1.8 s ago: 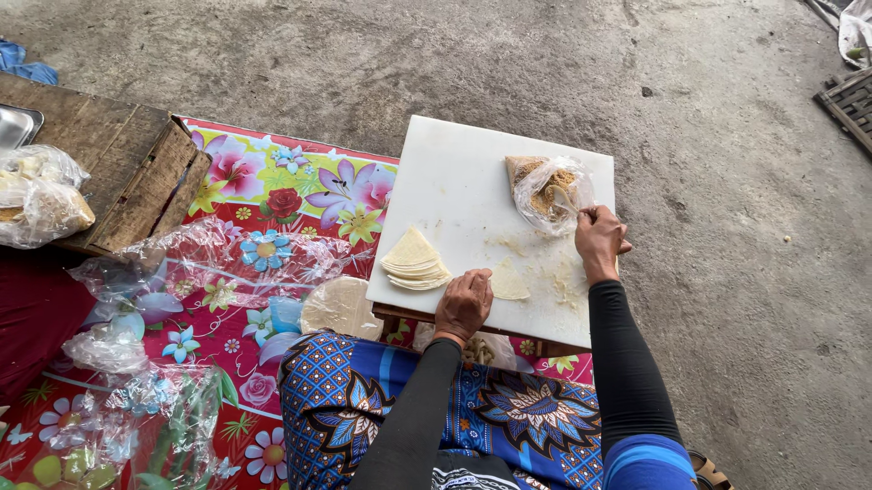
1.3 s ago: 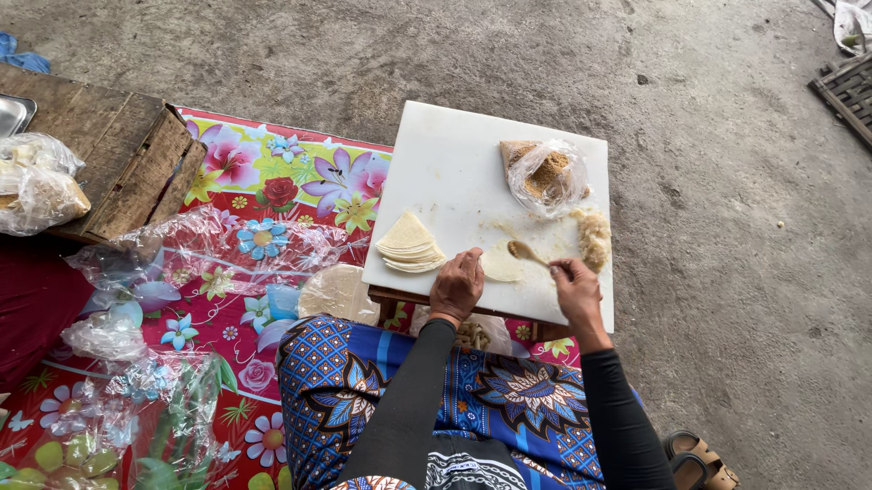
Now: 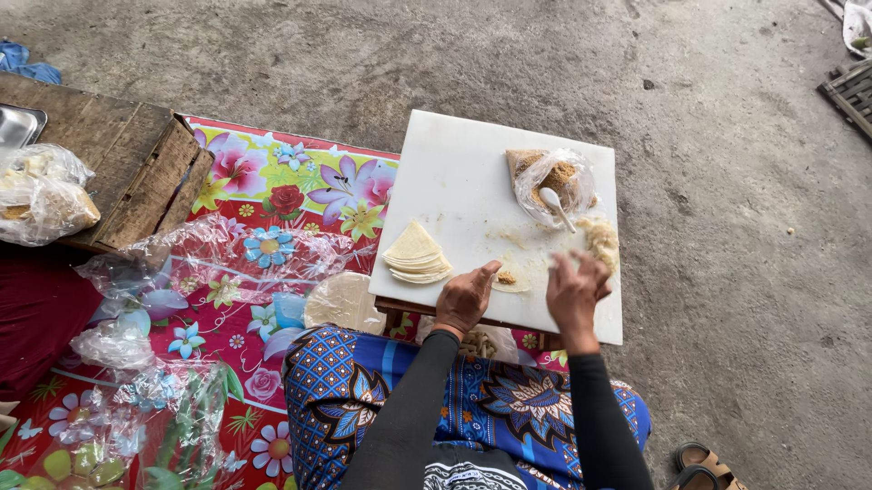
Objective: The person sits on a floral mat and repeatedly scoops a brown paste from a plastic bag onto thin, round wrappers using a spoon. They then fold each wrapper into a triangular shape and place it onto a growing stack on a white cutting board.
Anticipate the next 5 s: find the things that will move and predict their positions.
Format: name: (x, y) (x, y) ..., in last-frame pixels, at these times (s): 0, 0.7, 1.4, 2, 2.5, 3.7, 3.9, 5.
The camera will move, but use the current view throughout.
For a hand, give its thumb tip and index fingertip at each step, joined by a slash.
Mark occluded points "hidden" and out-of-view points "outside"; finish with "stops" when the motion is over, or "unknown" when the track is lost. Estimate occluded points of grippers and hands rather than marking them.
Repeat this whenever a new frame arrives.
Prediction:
thin triangular pastry wrapper: (510, 276) (508, 275) (501, 277) (506, 274) (504, 268) (499, 264) stops
left hand: (489, 277)/(495, 259) (498, 278)/(496, 272) (499, 284)/(497, 270) (502, 285)/(498, 274) (498, 266)/(495, 259) (497, 265)/(493, 260) (496, 264)/(494, 258) (499, 254)/(489, 253)
right hand: (549, 268)/(552, 254) (520, 278)/(519, 272) (510, 287)/(508, 276) (514, 282)/(509, 273) (512, 270)/(511, 264) (504, 269)/(507, 266) (506, 270)/(506, 262) (512, 265)/(508, 259)

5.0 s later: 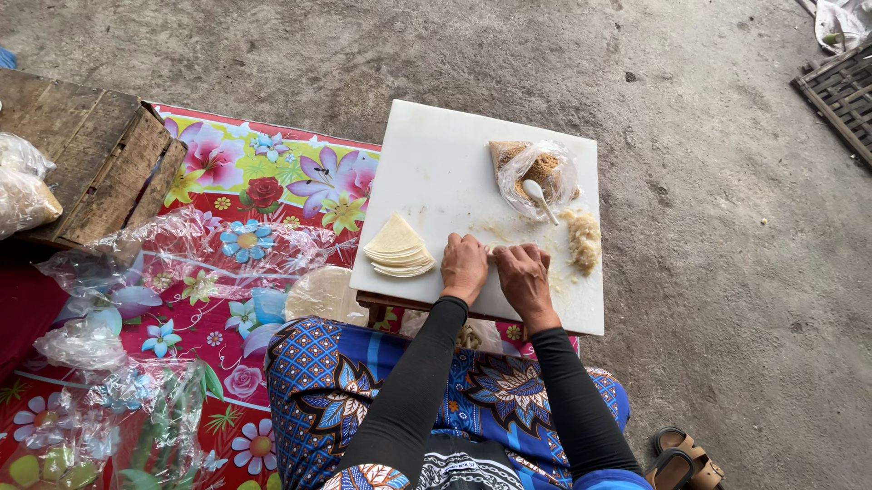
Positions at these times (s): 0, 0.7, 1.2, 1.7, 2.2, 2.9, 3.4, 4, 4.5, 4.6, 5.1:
thin triangular pastry wrapper: (490, 252) (494, 239) (500, 237) (469, 312) hidden hidden hidden hidden hidden hidden hidden
left hand: (486, 247)/(476, 245) (472, 244)/(466, 231) (473, 247)/(469, 234) (411, 256)/(397, 240) (400, 241)/(394, 240) (481, 272)/(470, 257) (479, 287)/(478, 267) stops
right hand: (500, 258)/(496, 252) (518, 251)/(503, 217) (503, 242)/(506, 236) (477, 322)/(480, 305) (549, 291)/(548, 277) (564, 295)/(546, 279) (558, 270)/(550, 245) (519, 278)/(498, 263) (522, 274)/(508, 256) (520, 273)/(502, 253) (544, 266)/(528, 255)

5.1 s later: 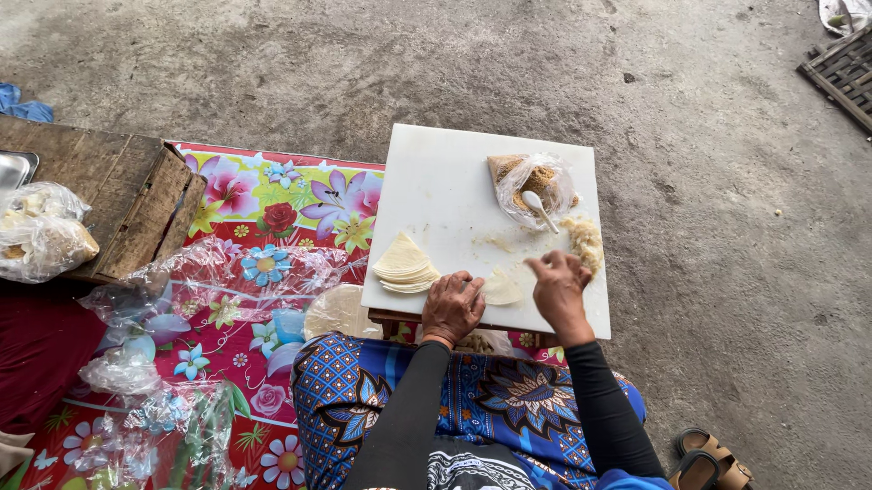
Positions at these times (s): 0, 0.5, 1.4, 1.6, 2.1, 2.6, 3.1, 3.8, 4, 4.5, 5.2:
small white plastic spoon: (538, 208) (541, 203) (547, 224) (521, 275) (514, 292) (559, 225) (540, 211) stops
right hand: (546, 273)/(530, 263) (561, 230)/(555, 226) (571, 246)/(565, 240) (552, 291)/(547, 283) (551, 310)/(539, 294) (581, 249)/(581, 248) (557, 268)/(554, 252) (522, 303)/(517, 294) (517, 298)/(510, 292) (510, 299)/(506, 293) (510, 301)/(506, 294)

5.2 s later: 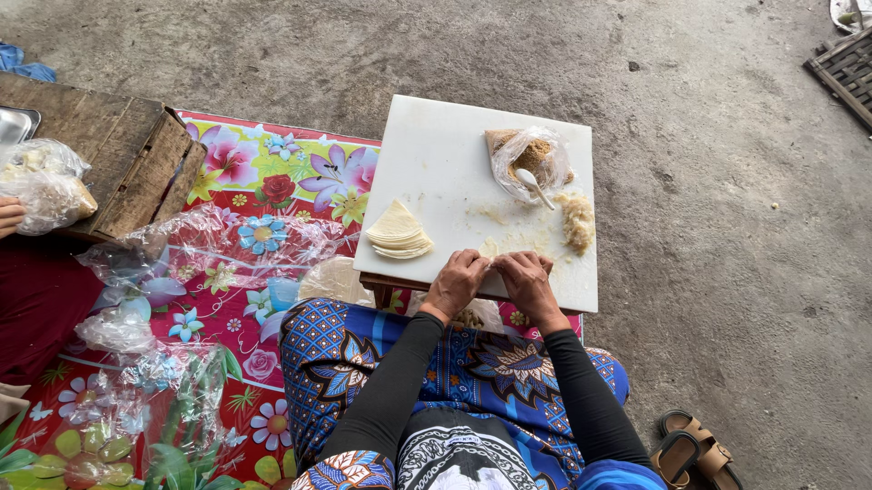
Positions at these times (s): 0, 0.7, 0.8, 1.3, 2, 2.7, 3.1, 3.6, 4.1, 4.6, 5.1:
thin triangular pastry wrapper: (490, 259) (489, 255) (489, 255) (487, 251) (488, 251) (488, 246) (491, 236) (489, 236) (461, 272) hidden hidden
left hand: (483, 271)/(485, 260) (484, 264)/(485, 254) (483, 255)/(482, 247) (484, 257)/(483, 249) (486, 254)/(483, 247) (486, 248)/(481, 244) (483, 230)/(478, 224) (406, 216)/(402, 209) (388, 234)/(379, 228) (418, 239)/(408, 224) (410, 235)/(407, 225)
right hand: (499, 271)/(496, 264) (497, 260)/(494, 254) (497, 257)/(495, 251) (493, 262)/(494, 256) (495, 254)/(495, 250) (498, 250)/(495, 242) (506, 254)/(496, 231) (492, 238)/(496, 222) (465, 280)/(468, 271) (460, 306)/(458, 293) (490, 316)/(489, 305)

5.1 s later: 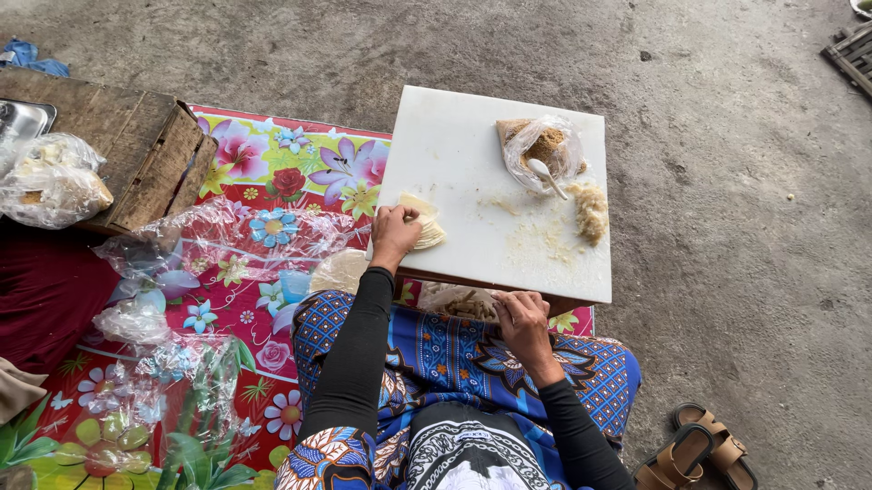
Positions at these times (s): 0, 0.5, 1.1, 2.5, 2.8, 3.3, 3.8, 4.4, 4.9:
thin triangular pastry wrapper: (417, 211) (416, 210) (416, 211) (489, 228) stops
left hand: (417, 225)/(414, 215) (415, 223)/(412, 216) (402, 208)/(401, 204) (479, 229)/(473, 221) (480, 235)/(474, 222) (476, 229)/(477, 219) (474, 229)/(470, 223) stops
right hand: (497, 304)/(496, 293) (506, 308)/(506, 297) (511, 309)/(512, 298) (587, 251)/(581, 228) (584, 248)/(575, 233) (524, 229)/(504, 215) (520, 226)/(507, 220) (537, 237)/(514, 232) (560, 186)/(554, 184)

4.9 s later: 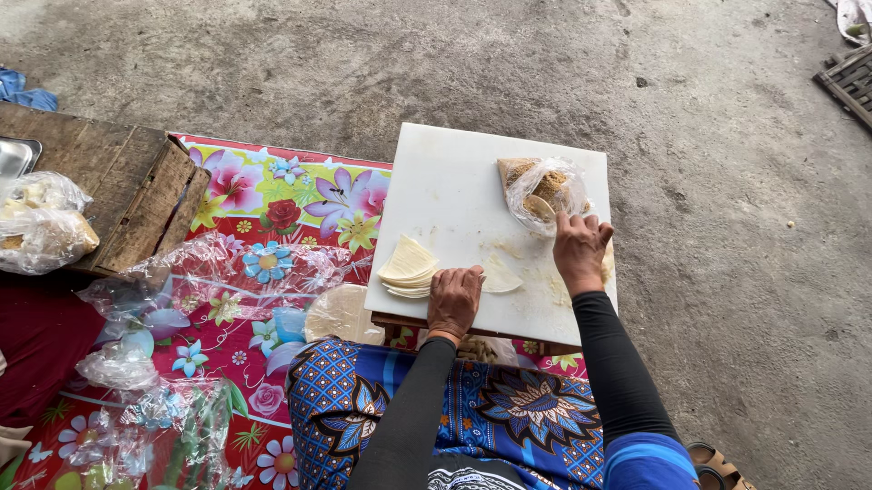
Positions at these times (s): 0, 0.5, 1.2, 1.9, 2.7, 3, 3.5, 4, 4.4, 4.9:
small white plastic spoon: (548, 211) (547, 206) (531, 256) (512, 270) (553, 217) stops
right hand: (569, 226)/(562, 223) (558, 214)/(554, 218) (556, 268)/(551, 262) (548, 284)/(536, 272) (542, 276)/(537, 268) (522, 284)/(515, 276) (506, 283)/(504, 274) (506, 287)/(503, 272) (506, 288)/(500, 275) (502, 272)/(498, 268)

